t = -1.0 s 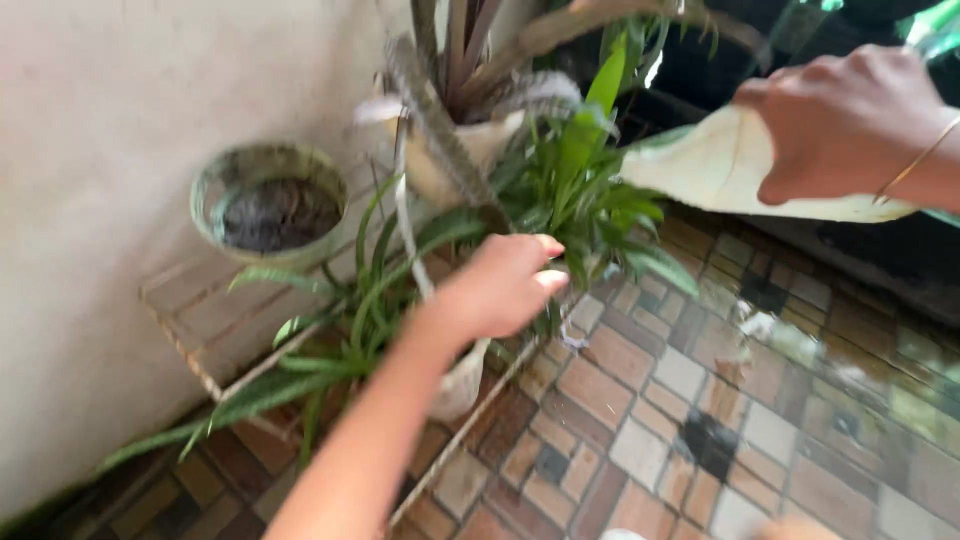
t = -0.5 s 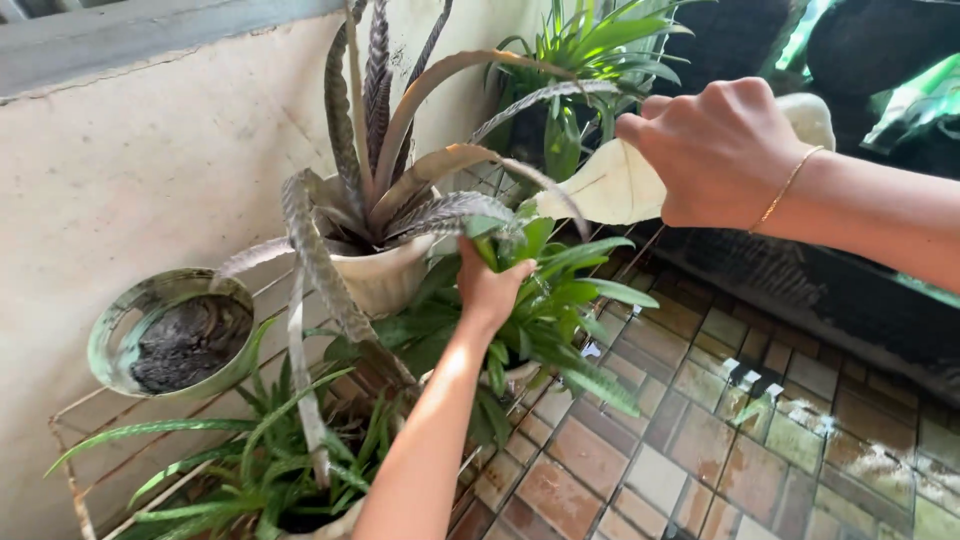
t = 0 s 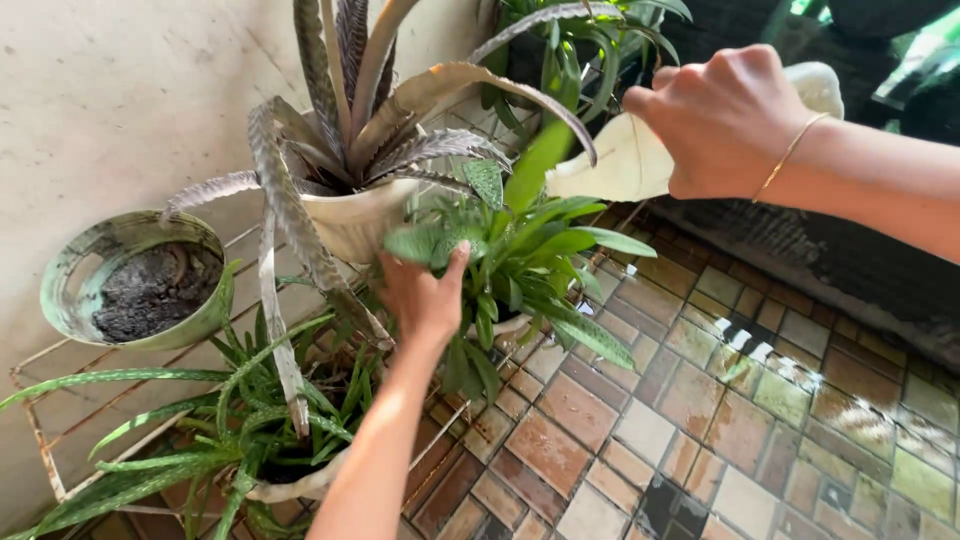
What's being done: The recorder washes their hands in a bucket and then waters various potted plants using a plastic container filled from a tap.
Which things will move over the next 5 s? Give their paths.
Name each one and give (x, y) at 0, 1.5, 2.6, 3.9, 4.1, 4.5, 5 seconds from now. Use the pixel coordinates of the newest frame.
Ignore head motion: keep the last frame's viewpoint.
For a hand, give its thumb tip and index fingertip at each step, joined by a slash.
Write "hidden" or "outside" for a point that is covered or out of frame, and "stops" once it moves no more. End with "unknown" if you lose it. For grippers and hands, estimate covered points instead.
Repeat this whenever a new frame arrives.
white plastic bottle: (682, 143) (712, 192) (602, 49) (714, 172) (714, 172) (721, 145) (656, 57)
left hand: (461, 252)/(407, 233) (490, 280)/(392, 264) (461, 263)/(450, 260) (548, 307)/(553, 328) (547, 284)/(525, 296) (533, 273)/(529, 277) (481, 219)/(415, 194)
right hand: (696, 157)/(658, 108) (737, 201)/(687, 147) (590, 65)/(573, 39) (742, 176)/(677, 141) (745, 177)/(683, 136) (745, 156)/(688, 118) (679, 77)/(619, 21)

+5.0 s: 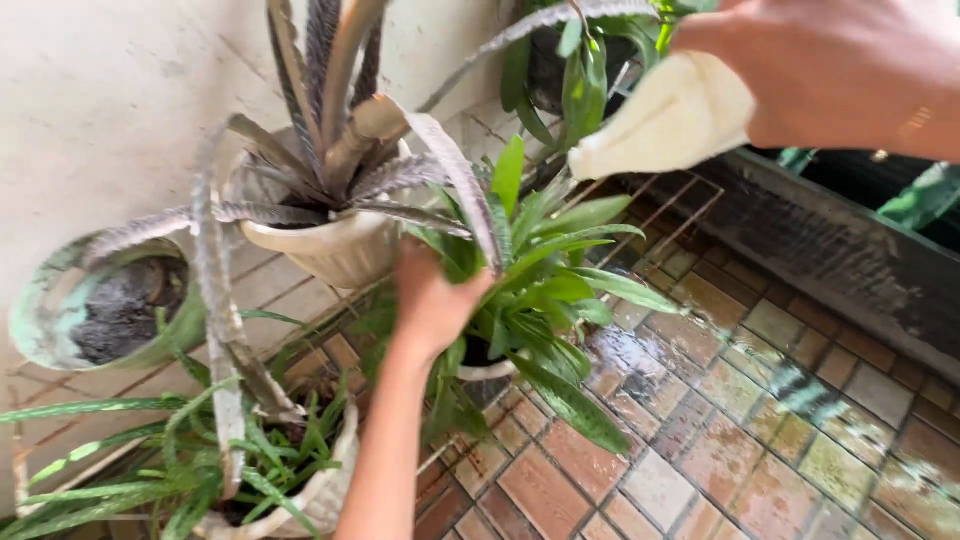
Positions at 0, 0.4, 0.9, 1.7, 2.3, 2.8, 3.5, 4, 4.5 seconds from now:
white plastic bottle: (720, 93) (634, 57) (659, 89) (545, 97) (719, 203) (631, 39) outside outside outside
left hand: (499, 262)/(433, 227) (501, 231)/(498, 242) (437, 338)/(399, 331) (412, 293)/(424, 302) (434, 357)/(389, 365) (229, 73)/(225, 41) (379, 33)/(367, 47) (320, 45)/(331, 95) (269, 171)/(265, 197)
right hand: (748, 118)/(675, 49) (664, 68)/(598, 30) (688, 95)/(623, 62) (554, 105)/(517, 80) (761, 212)/(673, 159) unknown

